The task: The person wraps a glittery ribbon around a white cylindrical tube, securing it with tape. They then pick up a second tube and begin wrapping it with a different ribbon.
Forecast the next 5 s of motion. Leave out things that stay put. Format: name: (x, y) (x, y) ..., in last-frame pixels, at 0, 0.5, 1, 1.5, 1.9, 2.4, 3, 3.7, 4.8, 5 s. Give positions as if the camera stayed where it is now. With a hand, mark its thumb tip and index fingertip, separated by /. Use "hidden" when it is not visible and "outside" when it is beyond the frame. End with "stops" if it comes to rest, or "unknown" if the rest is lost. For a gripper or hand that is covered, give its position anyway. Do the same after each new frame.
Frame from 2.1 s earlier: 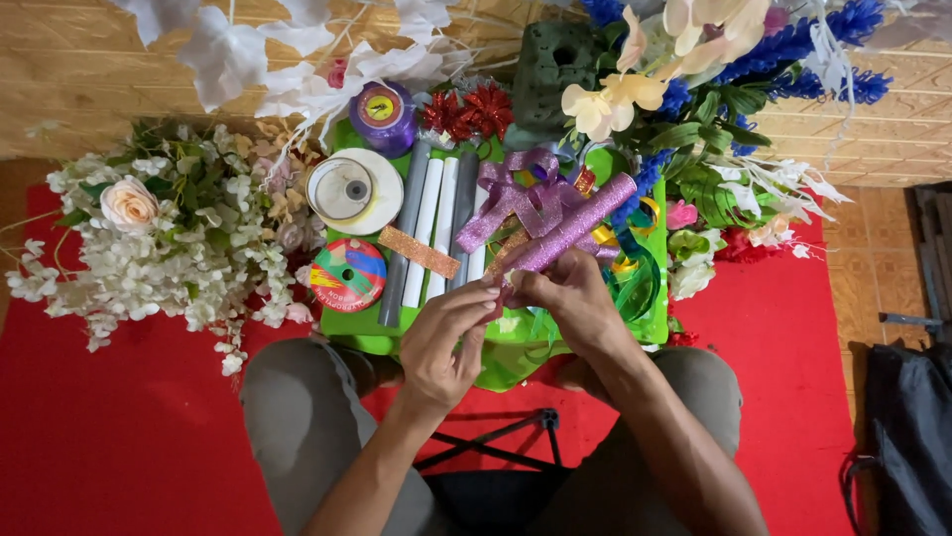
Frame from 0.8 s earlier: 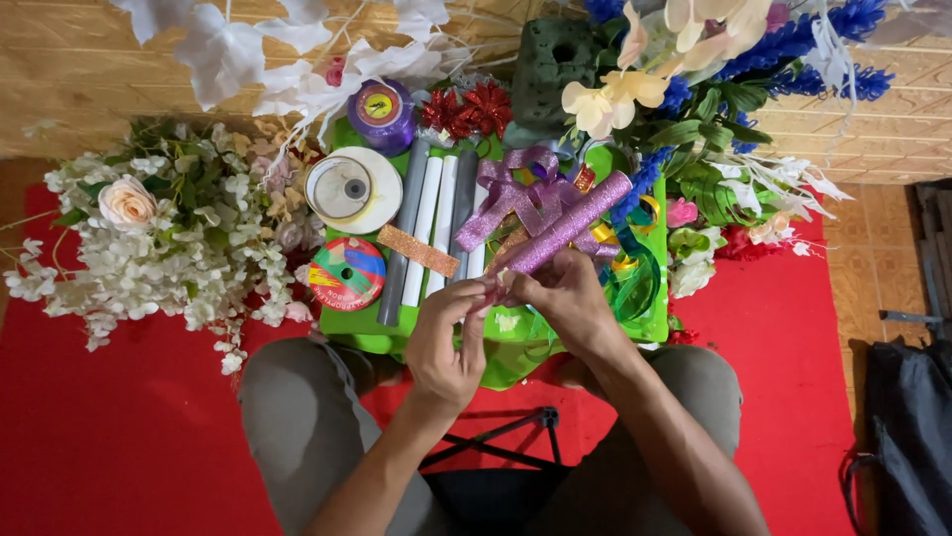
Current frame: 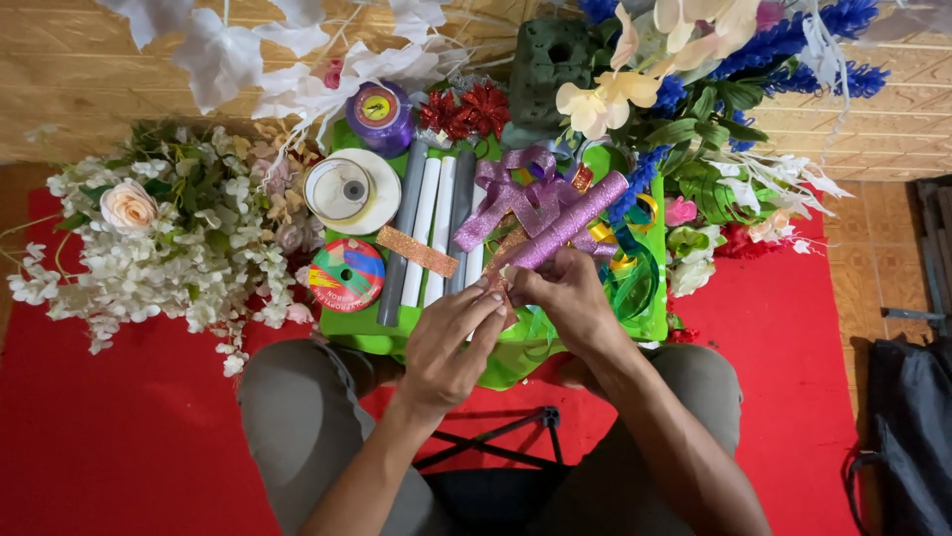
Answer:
tube wrapped in purple glitter ribbon: (556, 234) (556, 234) (557, 234) (558, 233) (550, 239) (498, 309) (499, 300) (502, 292) (503, 276) (501, 276)
short copper glitter ribbon piece: (497, 286) (496, 286) (497, 283) (500, 285) (498, 287) hidden hidden hidden (450, 283) (437, 283)
left hand: (504, 316)/(511, 315) (492, 312)/(499, 311) (500, 315)/(501, 320) (500, 324)/(505, 318) (493, 320)/(500, 314) (458, 326)/(451, 310) (444, 310)/(440, 292) (447, 302)/(439, 285) (437, 296)/(437, 290) (444, 293)/(440, 288)
right hand: (501, 274)/(503, 279) (505, 269)/(507, 272) (498, 269)/(502, 273) (510, 270)/(512, 274) (507, 267)/(508, 278) (480, 316)/(472, 272) (458, 307)/(450, 283) (456, 305)/(451, 277) (507, 293)/(489, 261) (502, 292)/(484, 261)

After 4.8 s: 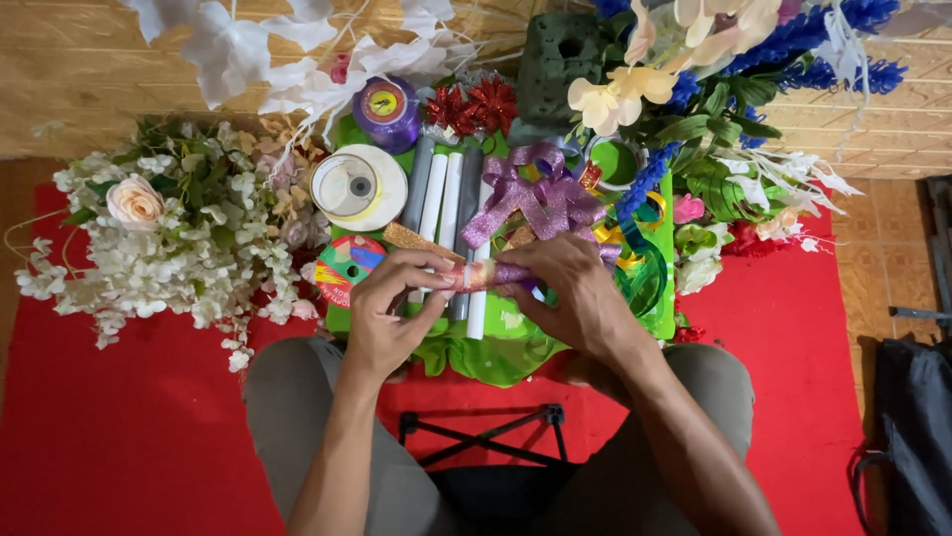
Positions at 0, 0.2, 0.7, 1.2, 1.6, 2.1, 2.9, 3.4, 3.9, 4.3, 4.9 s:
tube wrapped in purple glitter ribbon: (513, 271) (512, 271) (519, 253) (519, 258) (512, 272) (530, 269) (536, 248) (525, 229) (511, 218) (527, 223) (493, 193)
short copper glitter ribbon piece: (461, 277) (449, 277) (436, 256) (422, 264) (408, 271) stops
left hand: (448, 290)/(448, 285) (454, 287)/(451, 282) (404, 238)/(398, 241) (388, 233)/(432, 234) (451, 283)/(468, 301) (479, 284)/(472, 311) (449, 289)/(466, 287) (441, 279)/(451, 279) (457, 293)/(459, 282) (482, 305)/(472, 283) (460, 277)/(479, 270)
right hand: (517, 288)/(499, 255) (512, 286)/(494, 256) (522, 272)/(515, 239) (522, 268)/(513, 245) (510, 273)/(498, 280) (507, 394)/(503, 295) (517, 274)/(490, 290) (505, 296)/(496, 307) (492, 285)/(476, 274) (482, 281)/(476, 283) (494, 277)/(481, 233)

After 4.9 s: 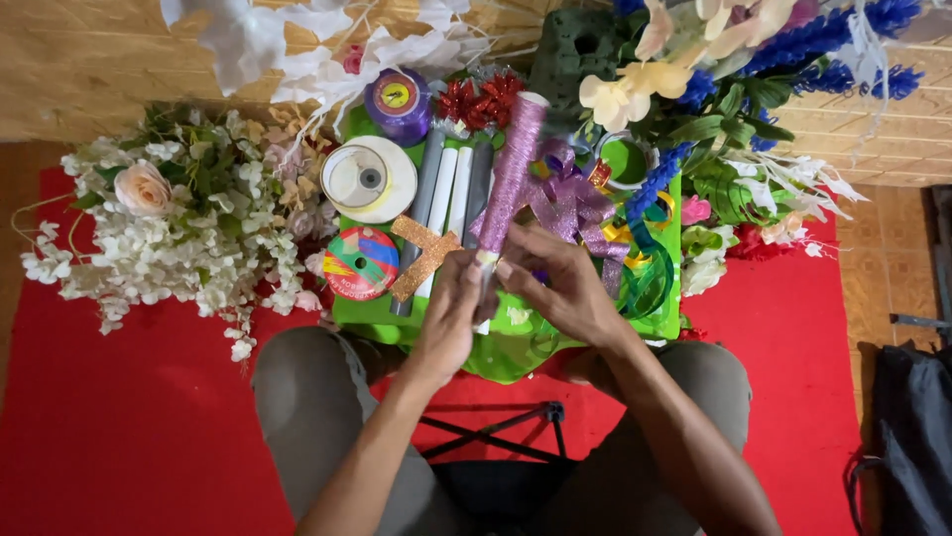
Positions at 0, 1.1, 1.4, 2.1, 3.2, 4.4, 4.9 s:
tube wrapped in purple glitter ribbon: (506, 191) (382, 166) (457, 191) (422, 179) (446, 184) (412, 182) (395, 178)
short copper glitter ribbon piece: (424, 265) (443, 250) (443, 258) (457, 269) (486, 271) (470, 285) (455, 276)
left hand: (471, 273)/(489, 267) (431, 255)/(411, 252) (461, 268)/(436, 261) (453, 262)/(438, 264) (499, 289)/(477, 275) (471, 267)/(451, 265) (456, 255)/(434, 264)
right hand: (505, 274)/(493, 230) (459, 234)/(459, 230) (474, 261)/(464, 247) (493, 258)/(490, 253) (499, 261)/(485, 257) (487, 273)/(486, 267) (509, 296)/(507, 295)

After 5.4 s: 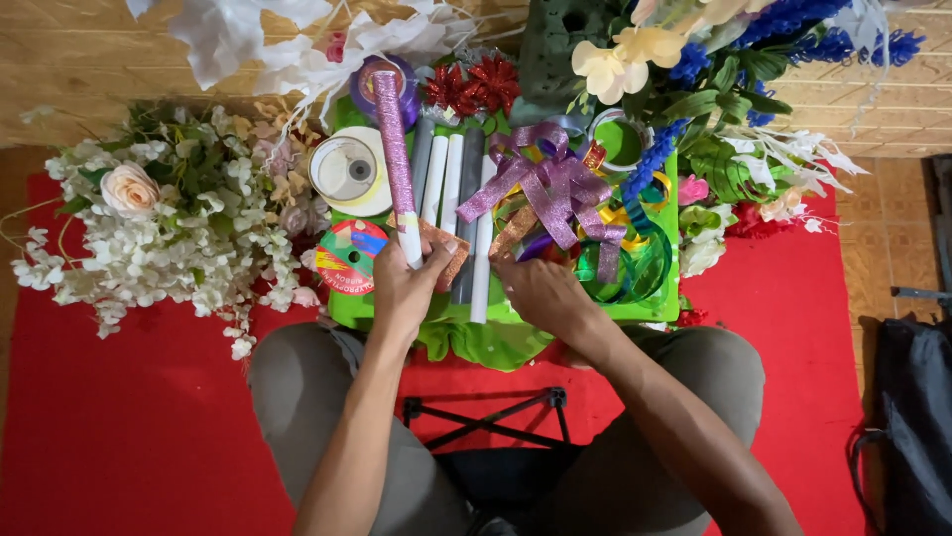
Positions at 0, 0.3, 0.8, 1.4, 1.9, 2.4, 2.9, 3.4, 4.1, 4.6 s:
tube wrapped in purple glitter ribbon: (399, 167) (405, 164) (408, 162) (387, 160) (396, 160) (394, 162) (397, 162) (398, 161) (393, 161) (356, 158)
short copper glitter ribbon piece: (451, 265) (453, 264) (460, 264) (438, 238) stops
clear tape roll with white core: (617, 143) (617, 143) (617, 143) (617, 143) (619, 148) (621, 152) (623, 157) (616, 151) (612, 153) (603, 161)
left hand: (449, 247)/(428, 256) (456, 243)/(433, 253) (460, 240)/(440, 252) (440, 231)/(424, 245) (442, 238)/(431, 243) (441, 238)/(429, 239) (444, 237)/(435, 240) (447, 235)/(434, 240) (442, 236)/(431, 241) (411, 230)/(401, 225)
right hand: (509, 287)/(511, 285) (508, 288)/(505, 284) (473, 249)/(469, 242) (575, 180)/(570, 178) (622, 169)/(618, 175) (631, 144)/(631, 134) (621, 167)/(621, 153) (612, 172)/(624, 157) (607, 181)/(612, 165) (524, 207)/(527, 201)

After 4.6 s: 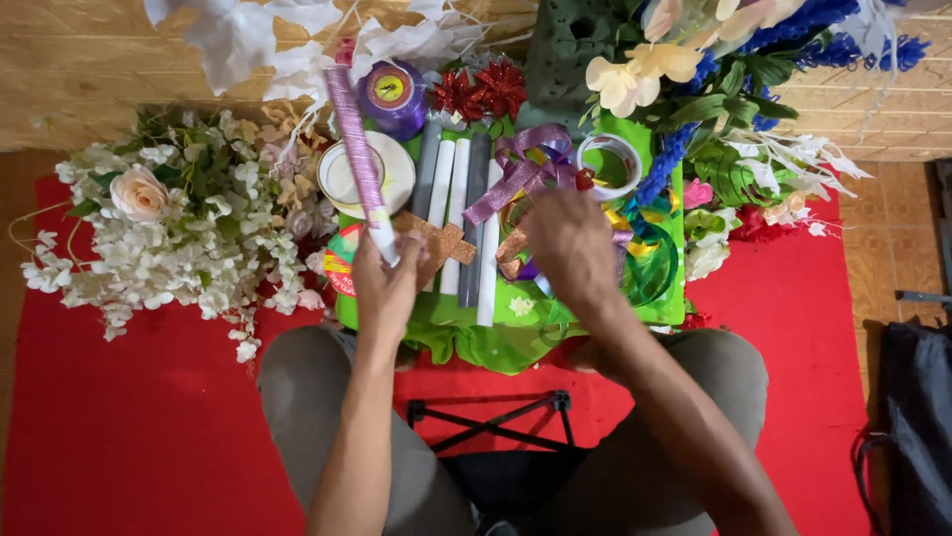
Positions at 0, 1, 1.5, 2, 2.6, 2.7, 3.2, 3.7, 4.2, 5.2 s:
tube wrapped in purple glitter ribbon: (363, 164) (424, 173) (379, 161) (440, 190) (507, 201) (517, 211) (522, 203) (525, 206) (517, 197) (538, 218)
yellowish tape roll: (350, 174) (439, 237) (460, 255) (475, 255) (471, 269) (471, 270) (469, 271) (470, 271) (469, 270) hidden
left hand: (417, 235)/(407, 230) (440, 252)/(414, 240) (457, 249)/(434, 260) (473, 250)/(447, 259) (491, 255)/(471, 248) (489, 259)/(474, 253) (488, 258)/(472, 258) (486, 259)/(472, 255) (483, 255)/(469, 252) (478, 270)/(471, 259)
right hand: (528, 211)/(531, 206) (441, 262)/(437, 251) (496, 255)/(490, 226) (500, 249)/(496, 241) (490, 253)/(495, 251) (485, 253)/(496, 256) (490, 257)/(501, 250) (491, 256)/(500, 258) (485, 256)/(492, 253) (497, 267)/(512, 272)

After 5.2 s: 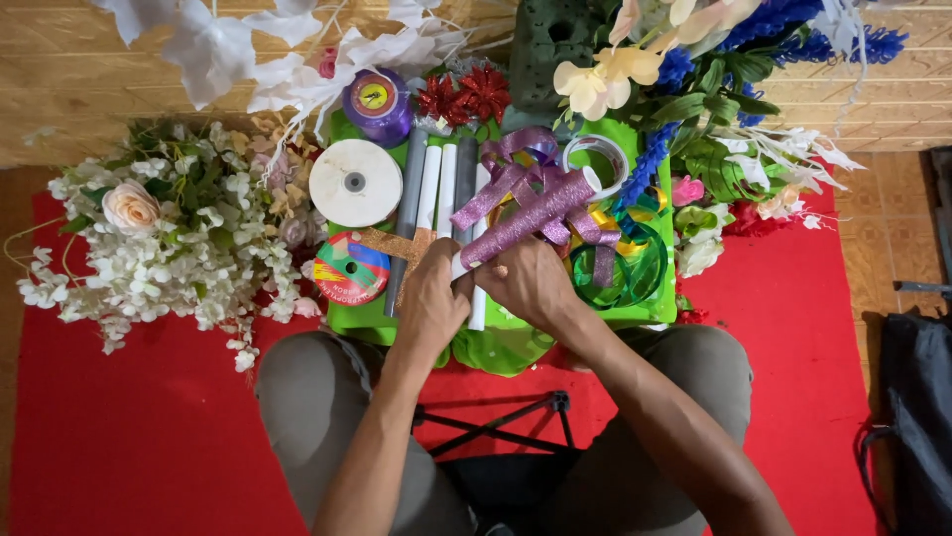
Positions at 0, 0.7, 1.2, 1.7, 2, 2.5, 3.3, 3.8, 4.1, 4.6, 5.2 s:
tube wrapped in purple glitter ribbon: (525, 220) (495, 202) (496, 201) (512, 213) (476, 195) (503, 207) (501, 206) (506, 197) (508, 193) (456, 167) (476, 190)
left hand: (467, 273)/(460, 262) (470, 260)/(454, 254) (469, 260)/(452, 255) (478, 264)/(462, 262) (467, 262)/(449, 258) (469, 261)/(451, 254) (474, 260)/(455, 260) (477, 261)/(460, 252) (487, 260)/(468, 246) (457, 251)/(446, 241) (457, 276)/(448, 250)
right hand: (485, 270)/(501, 275) (479, 255)/(481, 246) (478, 261)/(477, 255) (479, 262)/(512, 280) (484, 263)/(480, 244) (475, 259)/(483, 255) (474, 254)/(477, 264) (509, 238)/(507, 232) (514, 235)/(502, 231) (505, 275)/(498, 272) (513, 278)/(516, 247)

